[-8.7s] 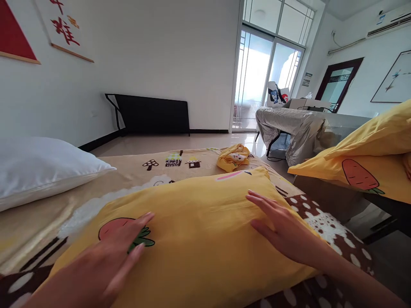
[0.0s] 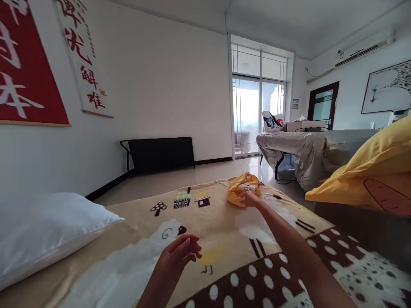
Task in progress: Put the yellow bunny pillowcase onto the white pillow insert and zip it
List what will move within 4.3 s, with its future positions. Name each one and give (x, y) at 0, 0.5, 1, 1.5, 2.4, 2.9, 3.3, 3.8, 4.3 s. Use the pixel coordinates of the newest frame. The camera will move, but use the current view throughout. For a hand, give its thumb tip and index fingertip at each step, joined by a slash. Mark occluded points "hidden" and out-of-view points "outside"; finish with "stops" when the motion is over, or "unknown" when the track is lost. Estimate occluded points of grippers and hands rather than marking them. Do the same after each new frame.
yellow bunny pillowcase: hidden (242, 192) (222, 240) (215, 243) (233, 251) (230, 251) (231, 252) (227, 245) (238, 245)
left hand: (193, 240)/(198, 243) (183, 242)/(189, 243) (197, 257)/(196, 244) (180, 244)/(178, 246) (209, 257)/(210, 257) (239, 271)/(231, 273) (228, 261)/(224, 257) (222, 283)/(222, 293) (233, 292)/(240, 295)

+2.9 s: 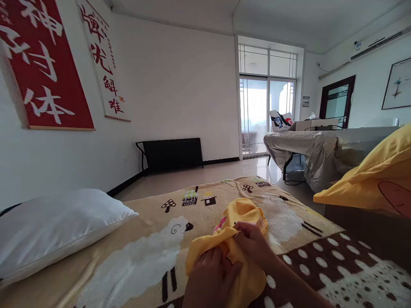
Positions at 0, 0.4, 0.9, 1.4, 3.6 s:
yellow bunny pillowcase: (231, 246) (232, 247) (226, 240) (238, 241) (192, 243)
left hand: (239, 266)/(232, 267) (227, 255)/(225, 252) (220, 274)/(220, 283) (231, 283)/(238, 287) unknown
right hand: (230, 233)/(232, 239) (235, 229)/(233, 230) (248, 238)/(237, 229) (241, 260)/(241, 262) (290, 195)/(288, 189)

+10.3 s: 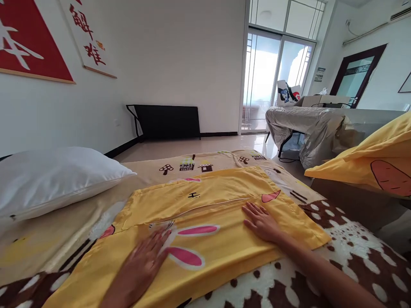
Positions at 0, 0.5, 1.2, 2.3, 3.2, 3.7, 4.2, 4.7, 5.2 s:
left hand: (165, 254)/(170, 235) (150, 260)/(163, 232) (205, 267)/(214, 243) (211, 275)/(214, 244) unknown
right hand: (245, 222)/(243, 209) (251, 221)/(248, 207) (199, 277)/(191, 252) (261, 229)/(259, 215) (253, 205)/(252, 194) (219, 188)/(218, 182) (241, 175)/(241, 168) (214, 183)/(214, 177) (251, 175)/(252, 169)

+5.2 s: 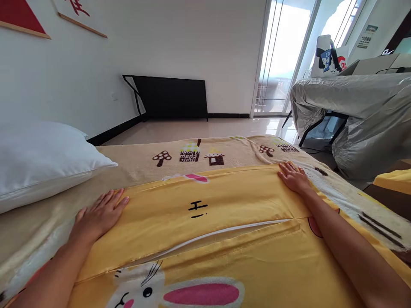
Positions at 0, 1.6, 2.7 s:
left hand: (123, 197)/(120, 191) (69, 267)/(104, 234) unknown
right hand: (279, 173)/(279, 164) (317, 207)/(308, 192) outside/(215, 290)

